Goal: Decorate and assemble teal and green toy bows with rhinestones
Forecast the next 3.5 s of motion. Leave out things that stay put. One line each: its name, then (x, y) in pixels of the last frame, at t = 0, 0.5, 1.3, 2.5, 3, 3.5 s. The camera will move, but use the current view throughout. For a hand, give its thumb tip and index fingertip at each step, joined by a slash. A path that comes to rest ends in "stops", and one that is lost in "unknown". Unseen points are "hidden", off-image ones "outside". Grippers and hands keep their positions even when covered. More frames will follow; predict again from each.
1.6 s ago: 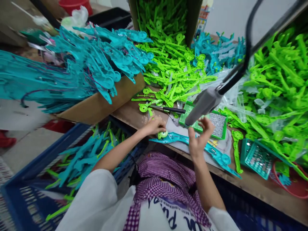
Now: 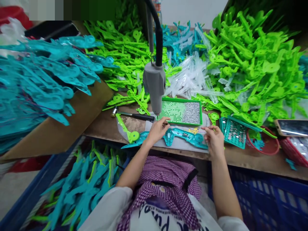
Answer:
green bow limb with round hub: (214, 121) (214, 121) (214, 121) (215, 112) (207, 136) (204, 135)
thin dark bowstring: (196, 129) (208, 132) (202, 135) hidden hidden hidden
left hand: (169, 126)/(171, 122) (167, 131)/(170, 132) (201, 132)/(202, 134) (187, 144)/(187, 144) (171, 144)/(172, 144) (159, 146)/(160, 145)
right hand: (206, 127)/(209, 128) (275, 118)/(263, 119) (208, 132)/(205, 137) (218, 117)/(215, 116) (207, 147)/(199, 144) (204, 145)/(196, 143)

